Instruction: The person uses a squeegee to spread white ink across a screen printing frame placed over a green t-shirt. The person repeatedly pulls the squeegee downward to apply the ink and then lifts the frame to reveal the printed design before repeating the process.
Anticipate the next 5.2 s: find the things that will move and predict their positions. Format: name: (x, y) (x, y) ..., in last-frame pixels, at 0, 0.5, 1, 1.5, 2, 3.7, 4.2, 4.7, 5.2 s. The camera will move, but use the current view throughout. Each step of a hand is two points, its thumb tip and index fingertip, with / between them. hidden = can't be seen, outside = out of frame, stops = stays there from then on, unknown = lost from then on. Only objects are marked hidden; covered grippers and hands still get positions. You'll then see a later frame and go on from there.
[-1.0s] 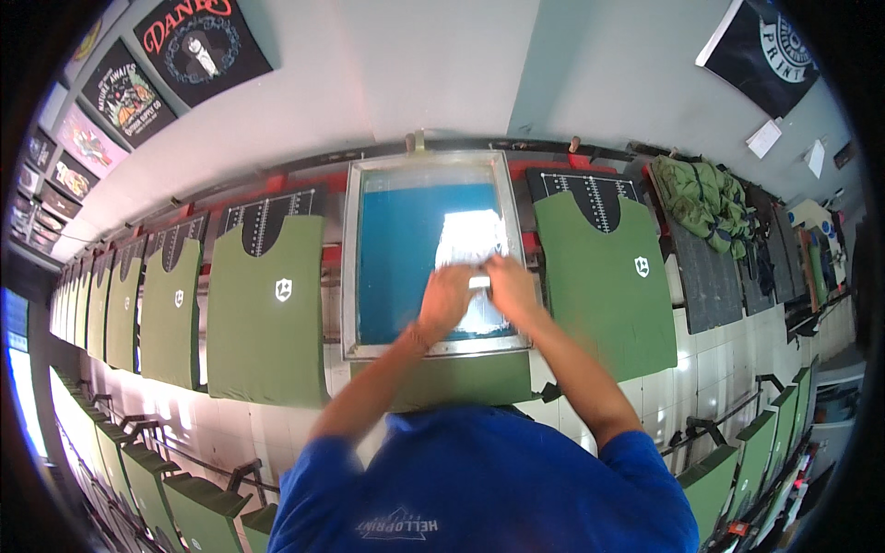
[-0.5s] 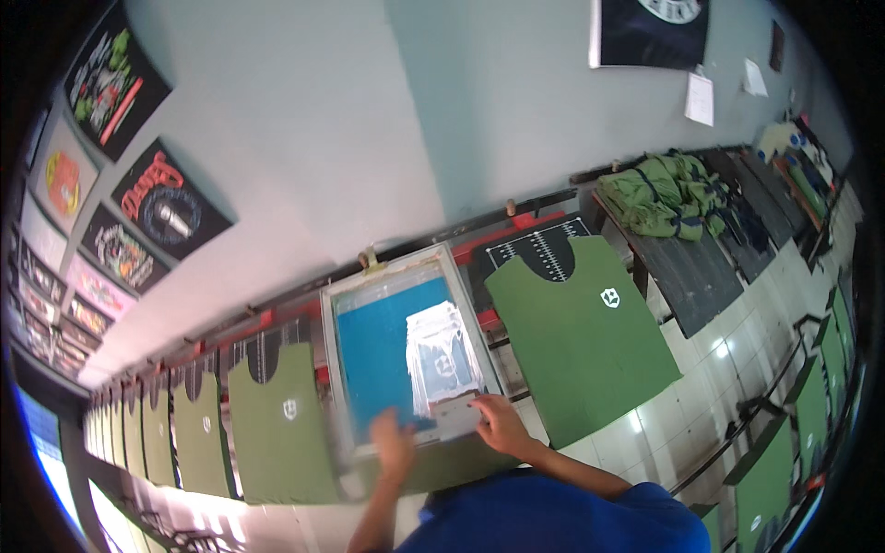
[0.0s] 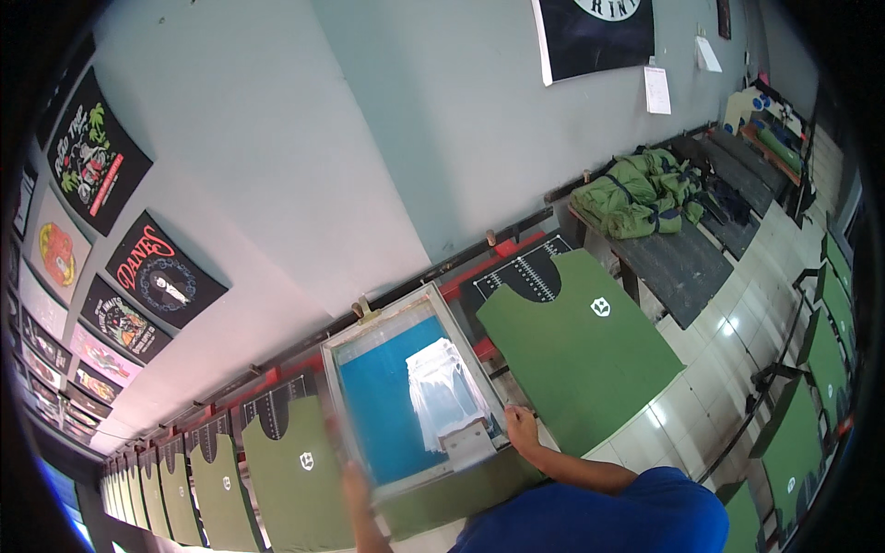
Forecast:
metal screen printing frame with blue mesh: (412, 391) (510, 359) (555, 314) (555, 310) (554, 316) (558, 312) (564, 306) stops
squeegee with gray handle: (467, 444) (467, 444) (467, 444) (467, 444) (467, 444) (622, 344) (583, 305) (604, 349) (611, 356)
left hand: (349, 460)/(362, 472) (451, 451)/(455, 450) (508, 393)/(506, 394) (510, 392)/(503, 392) (500, 409)/(508, 403) (627, 371)/(633, 383) (591, 304)/(588, 293) (612, 346)/(611, 326) (618, 349)/(615, 331)
right hand: (506, 407)/(506, 412) (628, 365)/(621, 378) (648, 314)/(642, 327) (646, 302)/(641, 316) (643, 319)/(639, 327) (638, 337)/(626, 328) (597, 293)/(593, 294) (622, 329)/(616, 327) (630, 337)/(619, 331)

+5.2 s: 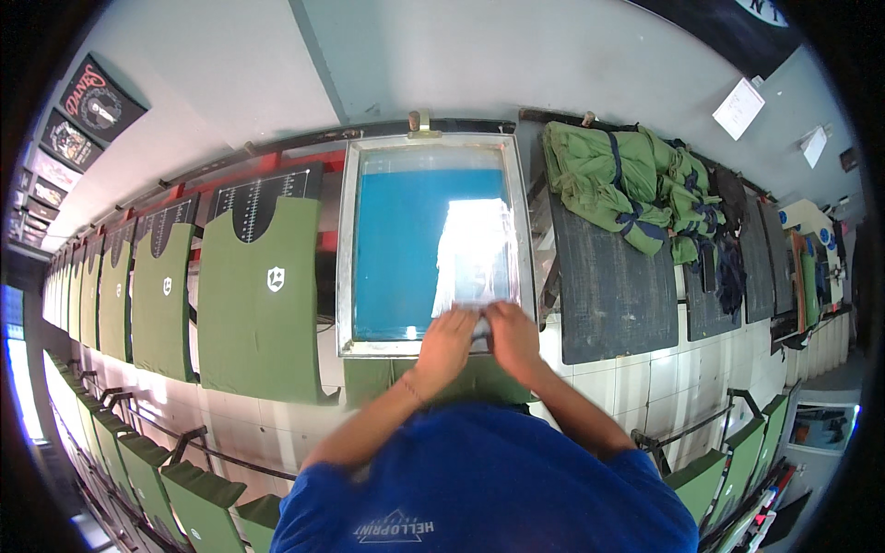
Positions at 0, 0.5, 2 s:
squeegee with gray handle: (481, 321) (478, 247) (479, 262)
left hand: (467, 329)/(476, 309) (471, 262)/(476, 244) (468, 273)/(478, 255)
right hand: (494, 325)/(486, 310) (491, 253)/(483, 244) (491, 267)/(487, 259)

